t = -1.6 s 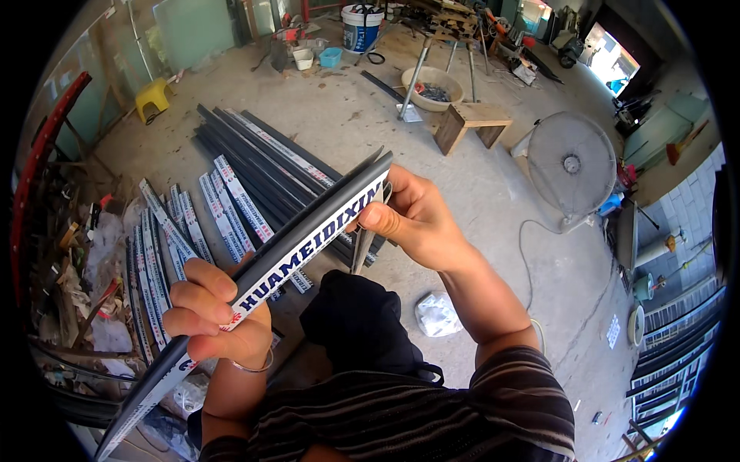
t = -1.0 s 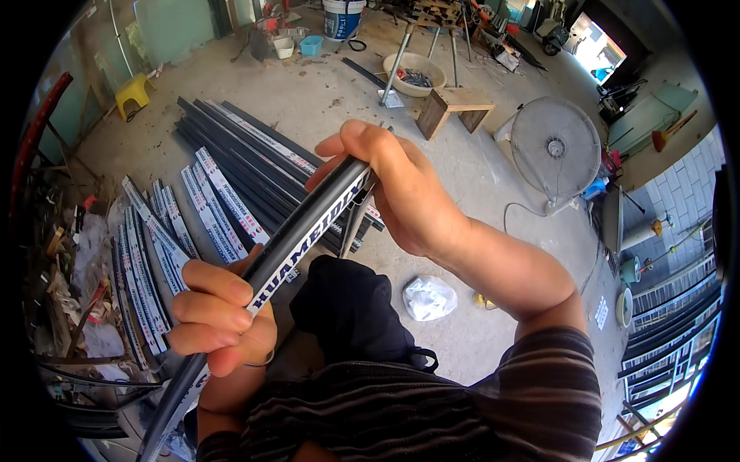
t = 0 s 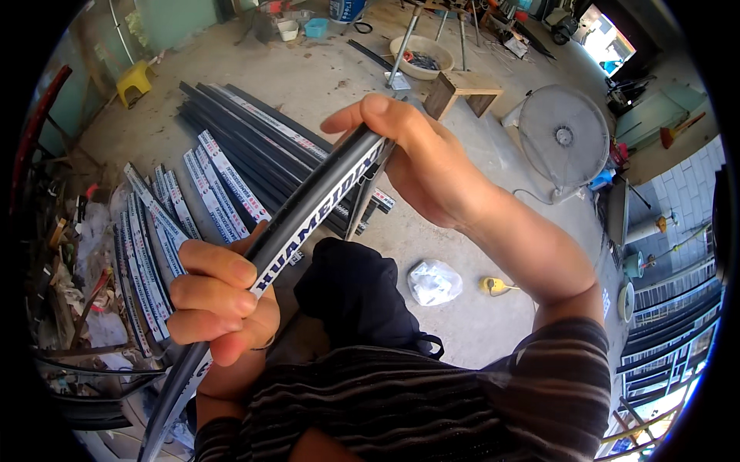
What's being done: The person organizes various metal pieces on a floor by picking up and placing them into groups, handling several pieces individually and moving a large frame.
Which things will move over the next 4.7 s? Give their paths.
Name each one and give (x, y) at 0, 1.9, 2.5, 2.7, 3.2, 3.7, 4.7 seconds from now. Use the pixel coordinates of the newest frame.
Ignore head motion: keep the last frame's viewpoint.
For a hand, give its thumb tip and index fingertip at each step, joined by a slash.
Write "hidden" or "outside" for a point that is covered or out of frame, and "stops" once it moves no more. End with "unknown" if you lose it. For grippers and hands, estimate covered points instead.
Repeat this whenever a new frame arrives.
long grey aluminium profile with white label: (245, 283) (230, 286) (228, 287) (241, 279) (206, 250) (190, 297) (194, 293)
large aluminium window frame: (362, 206) (352, 199) (341, 205) (352, 203) (360, 191) (353, 209) (353, 203)
left hand: (229, 368)/(231, 319) (234, 339)/(219, 296) (280, 330)/(289, 292) (215, 350)/(185, 298) (189, 319)/(187, 307) (176, 366)/(169, 356) (188, 359)/(185, 360)
right hand: (376, 94)/(327, 131) (355, 90)/(327, 128) (345, 82)/(341, 118) (351, 89)/(354, 127) (405, 91)/(339, 125) (338, 195)/(333, 169) (376, 148)/(356, 134)

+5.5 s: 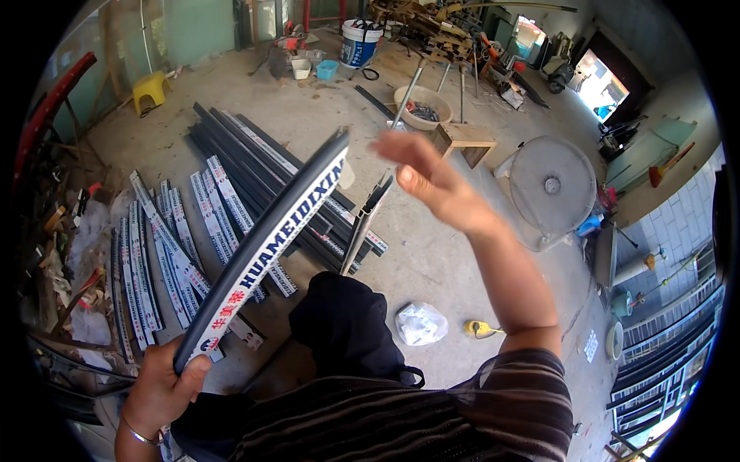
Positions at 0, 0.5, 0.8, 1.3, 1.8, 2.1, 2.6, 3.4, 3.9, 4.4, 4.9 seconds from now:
long grey aluminium profile with white label: (222, 305) (228, 314) (225, 317) (230, 320) (249, 317) (244, 313) (226, 316) (228, 309) (223, 312) (223, 310) (232, 310)
left hand: (206, 357)/(202, 360) (215, 362)/(197, 366) (215, 362)/(190, 367) (218, 367)/(196, 373) (223, 373)/(201, 375) (220, 377)/(200, 380) (224, 377)/(210, 372) (221, 364)/(208, 382) (213, 369)/(202, 387) stops
right hand: (401, 160)/(402, 129) (352, 231)/(343, 199) (346, 219)/(339, 194) (347, 225)/(338, 194) (383, 209)/(359, 182) (376, 207)/(355, 185) (368, 203)/(342, 173) (384, 188)/(357, 182) (394, 172)/(358, 186) (385, 176)/(354, 182) (360, 187)/(338, 194)

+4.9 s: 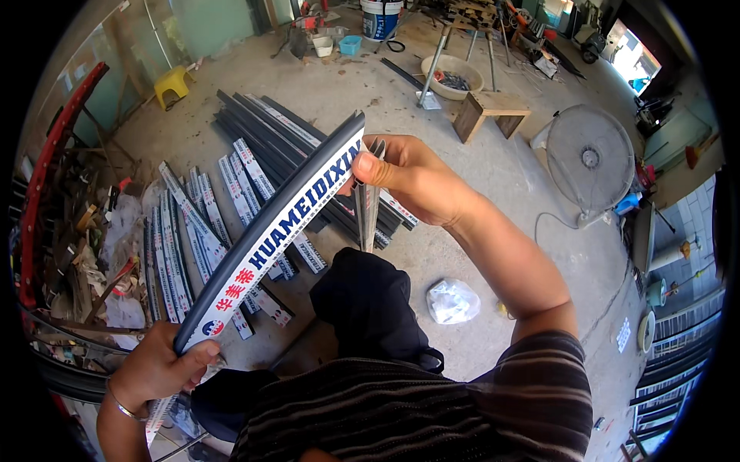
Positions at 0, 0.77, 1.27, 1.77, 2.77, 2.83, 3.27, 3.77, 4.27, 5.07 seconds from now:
long grey aluminium profile with white label: (228, 289) (233, 284) (240, 291) (242, 286) (173, 316) (168, 330) (205, 321) (217, 245) (245, 230) (191, 273)
large aluminium window frame: (367, 214) (366, 210) (359, 212) (357, 212) (277, 375) (275, 370) (260, 375) (245, 377) (258, 343) (226, 383)
left hand: (217, 344)/(205, 366) (221, 337)/(209, 350) (236, 337)/(225, 347) (225, 346)/(205, 361) (109, 373)/(67, 362) unknown
right hand: (354, 156)/(338, 166) (393, 107)/(334, 136) (345, 111)/(332, 151) (366, 120)/(336, 150) (348, 192)/(344, 166) (350, 194)/(341, 159) (346, 216)/(335, 185) (474, 110)/(462, 90) (576, 79)/(576, 65) (284, 228)/(243, 200)

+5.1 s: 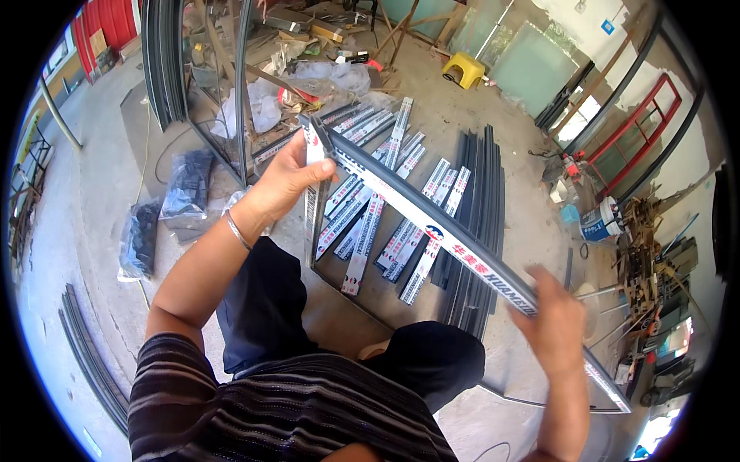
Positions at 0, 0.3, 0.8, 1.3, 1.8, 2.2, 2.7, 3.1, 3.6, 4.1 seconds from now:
long grey aluminium profile with white label: (434, 225) (495, 217) (492, 229) (501, 230) (503, 231) (500, 232) stops
large aluminium window frame: (358, 306) (338, 296) (329, 283) (326, 278) stops
left hand: (332, 161)/(334, 133) (340, 162)/(340, 142) (348, 156)/(349, 150) (352, 157)/(352, 139) (353, 158)/(357, 140) (351, 157)/(354, 140) (346, 151)/(350, 142) (345, 146)/(349, 134) (330, 126)/(352, 141) (297, 114)/(344, 149)
right hand: (519, 305)/(534, 271) (536, 275)/(548, 256) (536, 289)/(546, 274) (537, 290)/(548, 279) (540, 289)/(547, 280) (537, 291)/(546, 280) (537, 293)/(547, 281) stops

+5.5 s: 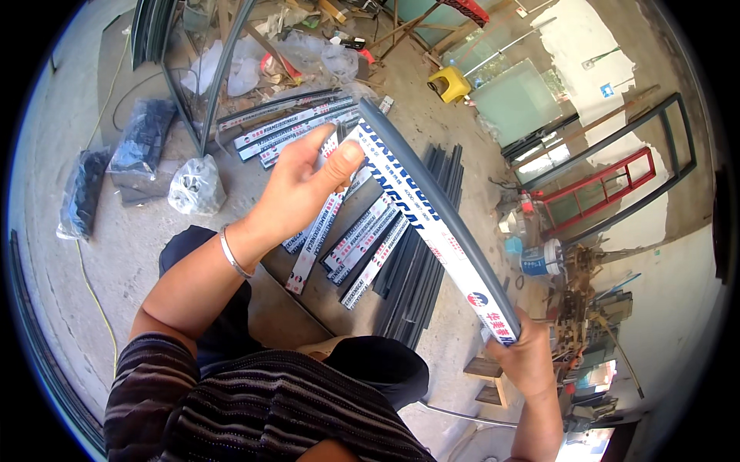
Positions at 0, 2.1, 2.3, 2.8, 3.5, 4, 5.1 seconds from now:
long grey aluminium profile with white label: (472, 277) (464, 273) (479, 253) (611, 256) hidden hidden hidden
large aluminium window frame: (306, 310) (344, 333) (363, 348) (344, 334) (341, 333) (381, 219) (250, 40)
left hand: (361, 149)/(355, 160) (477, 295)/(533, 265) (485, 291)/(493, 263) (396, 125)/(400, 99) outside unknown
right hand: (495, 336)/(502, 321) (552, 384)/(539, 379) (559, 397)/(560, 384) (450, 412)/(436, 417) (483, 382)/(471, 378) (608, 321)/(597, 304) outside

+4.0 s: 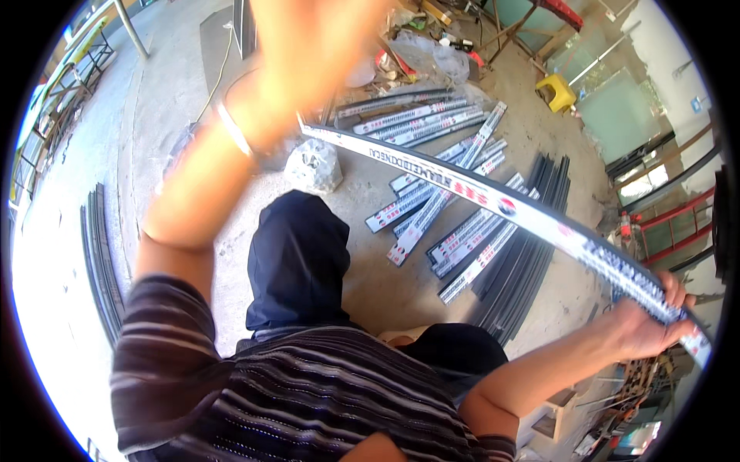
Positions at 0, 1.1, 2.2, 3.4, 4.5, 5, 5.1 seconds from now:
large aluminium window frame: (503, 206) (383, 29) (349, 21) (403, 8) (381, 57) (396, 71) (394, 70)
right hand: (686, 340)/(680, 320) outside outside outside outside outside outside

